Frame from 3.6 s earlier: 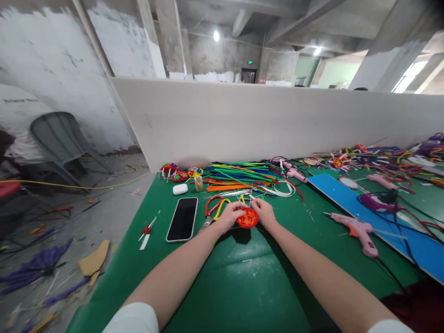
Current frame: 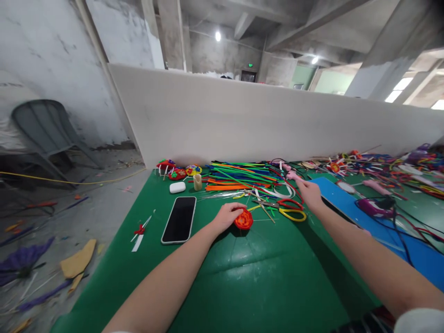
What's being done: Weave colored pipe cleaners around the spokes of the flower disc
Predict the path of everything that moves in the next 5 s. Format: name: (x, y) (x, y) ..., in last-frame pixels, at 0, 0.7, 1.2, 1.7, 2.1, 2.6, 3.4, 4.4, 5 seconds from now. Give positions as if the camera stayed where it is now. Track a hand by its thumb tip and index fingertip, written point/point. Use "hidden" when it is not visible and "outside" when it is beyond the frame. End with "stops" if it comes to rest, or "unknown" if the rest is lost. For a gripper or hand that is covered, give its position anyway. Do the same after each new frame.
red-orange flower disc with spokes: (243, 220) (227, 208) (225, 203) (225, 202) (227, 204) (225, 215) (220, 232) (222, 237) (222, 237)
orange pipe cleaner: hidden hidden hidden (232, 158) (252, 145) (265, 171) (270, 233) (286, 260) (281, 264)
left hand: (243, 211)/(247, 208) (226, 203)/(231, 197) (222, 199)/(227, 194) (222, 198)/(226, 194) (222, 197)/(227, 195) (219, 206)/(222, 205) (214, 231)/(213, 220) (217, 290)/(209, 266) (219, 288)/(210, 264)
right hand: (298, 182)/(300, 192) (236, 186)/(236, 186) (234, 182)/(235, 184) (241, 163)/(239, 165) (256, 135)/(252, 138) (272, 159)/(262, 164) (282, 214)/(275, 222) (297, 237)/(282, 255) (286, 247)/(276, 264)

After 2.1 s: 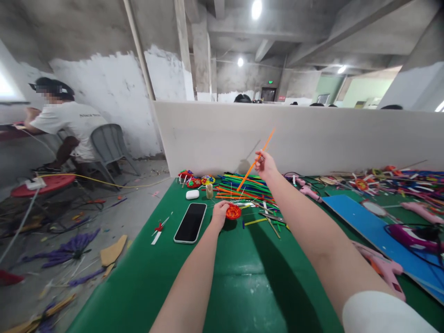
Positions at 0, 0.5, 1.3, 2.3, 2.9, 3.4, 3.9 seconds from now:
red-orange flower disc with spokes: (233, 213) (229, 223) (223, 237) (224, 243) stops
orange pipe cleaner: (257, 159) (268, 183) (270, 245) (283, 274) (278, 277) (285, 280) (290, 283)
left hand: (229, 206)/(233, 205) (225, 214)/(228, 214) (218, 236)/(218, 226) (214, 290)/(210, 267) (216, 289)/(210, 266) (209, 301)/(212, 297) (209, 304)/(211, 302)
right hand: (261, 150)/(257, 153) (275, 173)/(264, 177) (285, 228)/(276, 235) (296, 253)/(279, 268) (283, 261)/(273, 277) (290, 267)/(278, 281) (294, 270)/(283, 284)

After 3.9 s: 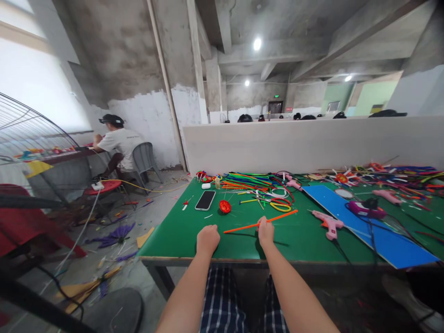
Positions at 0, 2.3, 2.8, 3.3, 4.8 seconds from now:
orange pipe cleaner: (261, 224) (258, 223) (262, 219) (266, 224) (274, 231)
right hand: (263, 217)/(257, 225) (258, 214)/(257, 228) (257, 216)/(258, 229) (264, 218)/(262, 228) (270, 224)/(267, 232)

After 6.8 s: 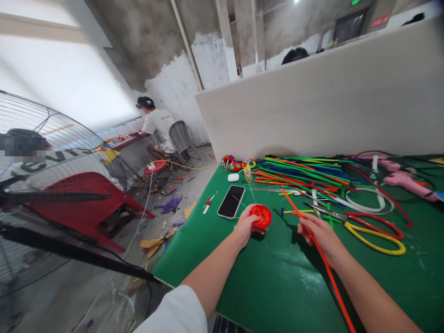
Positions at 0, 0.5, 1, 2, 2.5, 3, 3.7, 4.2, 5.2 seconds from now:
red-orange flower disc with spokes: (260, 217) (260, 216) (263, 216) (278, 239) (277, 236) (284, 227) (282, 231) (280, 235) (275, 230)
orange pipe cleaner: (320, 253) (335, 266) (332, 269) (321, 265) (322, 266) (321, 268) (322, 268) (322, 267) (352, 290)
left hand: (262, 218)/(263, 207) (262, 211)/(262, 205) (263, 209)/(263, 204) (276, 228)/(278, 224) (274, 224)/(278, 223) (278, 235)/(277, 210) (277, 225)/(277, 214) (278, 227)/(279, 220) (273, 222)/(271, 214)
right hand: (301, 218)/(294, 212) (317, 212)/(311, 201) (308, 217)/(302, 206) (288, 229)/(285, 225) (288, 227)/(285, 220) (291, 221)/(285, 219) (289, 224)/(284, 223) (287, 227)/(280, 223) (295, 238)/(289, 243)

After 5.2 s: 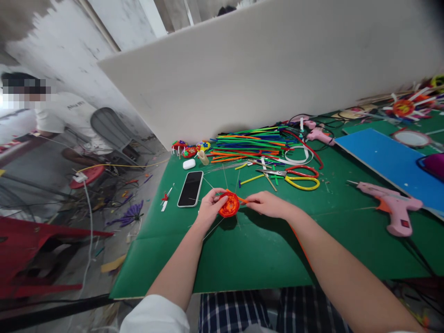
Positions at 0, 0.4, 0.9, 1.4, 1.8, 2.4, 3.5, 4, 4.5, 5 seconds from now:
red-orange flower disc with spokes: (229, 204) (231, 207) (232, 210) (215, 196) (210, 194) (225, 208) (210, 194) (212, 195) (226, 206) (229, 211)
orange pipe cleaner: (290, 227) (290, 226) (289, 226) (288, 221) (241, 196) (242, 194) (286, 222) stops
left hand: (228, 197)/(227, 191) (230, 199)/(231, 194) (232, 202)/(233, 193) (211, 191)/(210, 187) (207, 189)/(207, 185) (225, 199)/(226, 189) (205, 189)/(205, 185) (207, 190)/(207, 186) (225, 197)/(226, 194) (228, 201)/(230, 197)

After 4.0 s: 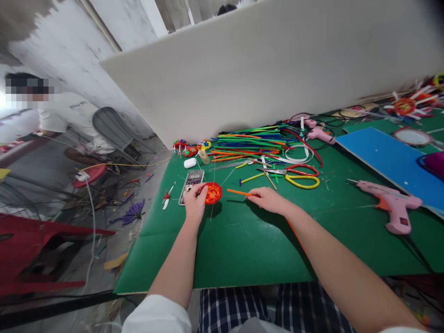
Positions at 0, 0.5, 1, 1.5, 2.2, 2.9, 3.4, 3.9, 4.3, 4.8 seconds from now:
red-orange flower disc with spokes: (212, 193) (227, 204) (230, 209) (230, 210) (211, 194) (234, 207) stops
orange pipe cleaner: (287, 219) (286, 219) (288, 218) (241, 197) (240, 166) (293, 190) (300, 197) (306, 200) (297, 197) (303, 189)
left hand: (208, 188)/(208, 184) (225, 195)/(227, 192) (229, 199)/(231, 196) (229, 200)/(231, 197) (208, 187)/(207, 185) (233, 197)/(234, 195) stops
right hand: (249, 197)/(248, 202) (248, 198)/(248, 204) (248, 199)/(247, 205) (250, 200)/(251, 206) (257, 184)/(250, 179) (242, 196)/(237, 193) stops

